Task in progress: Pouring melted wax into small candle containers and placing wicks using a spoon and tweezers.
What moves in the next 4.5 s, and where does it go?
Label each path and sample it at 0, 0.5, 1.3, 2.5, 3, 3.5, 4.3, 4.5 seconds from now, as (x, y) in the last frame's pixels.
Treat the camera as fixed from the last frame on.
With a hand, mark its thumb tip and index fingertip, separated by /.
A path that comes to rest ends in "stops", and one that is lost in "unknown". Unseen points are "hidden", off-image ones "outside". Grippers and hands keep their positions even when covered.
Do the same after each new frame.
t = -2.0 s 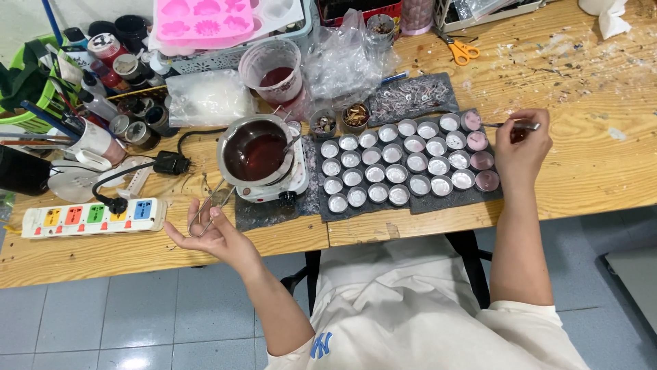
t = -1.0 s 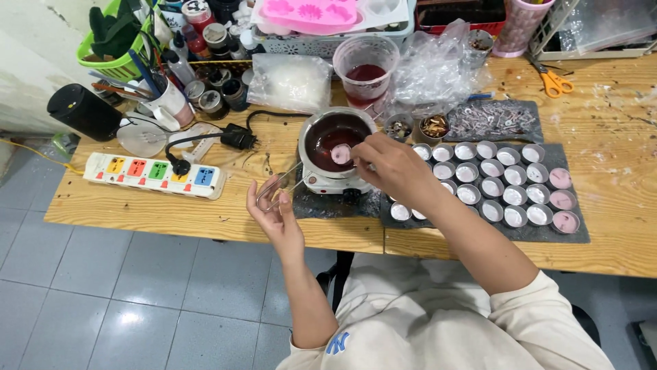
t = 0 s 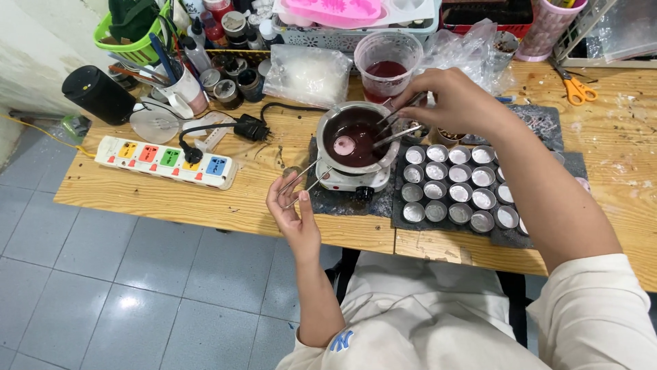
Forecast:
pink wax tealight candle: (344, 145) (344, 145) (344, 145) (344, 145) (357, 153) (345, 154) (351, 158) (351, 158)
metal tweezers: (398, 135) (419, 157) (451, 190) (451, 190) hidden hidden hidden hidden
metal spoon: (391, 115) (403, 139) (403, 139) (396, 116) (384, 134) (376, 136) (374, 146) (373, 142)
left hand: (304, 191)/(282, 177) (304, 191)/(283, 177) (313, 185)/(301, 167) (317, 190)/(305, 170) (316, 189)/(306, 169) (315, 189)/(305, 170) (300, 183)/(303, 167) (294, 188)/(304, 174)
right hand: (402, 119)/(396, 108) (496, 126)/(495, 118) (441, 154)/(446, 139) (431, 99)/(423, 108) (396, 133)/(396, 131) (391, 142)/(384, 134) (391, 155)/(379, 147) (390, 153)/(382, 144)

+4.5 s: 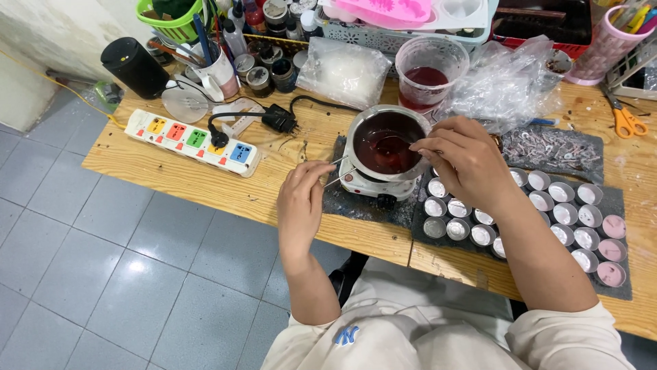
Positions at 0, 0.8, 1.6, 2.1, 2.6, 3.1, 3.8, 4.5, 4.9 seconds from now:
metal spoon: (408, 143) (414, 142) (409, 140) (409, 149) (415, 138) (407, 140) (426, 143) (417, 132) (413, 146)
left hand: (317, 179)/(329, 167) (344, 184)/(332, 162) stops
right hand: (423, 156)/(417, 146) (426, 153)/(422, 146) (427, 154)/(421, 146) (426, 163)/(418, 154) (427, 154)/(422, 147) (427, 155)/(419, 147) (450, 123)/(436, 131) (438, 139)/(434, 138) (427, 154)/(422, 150)

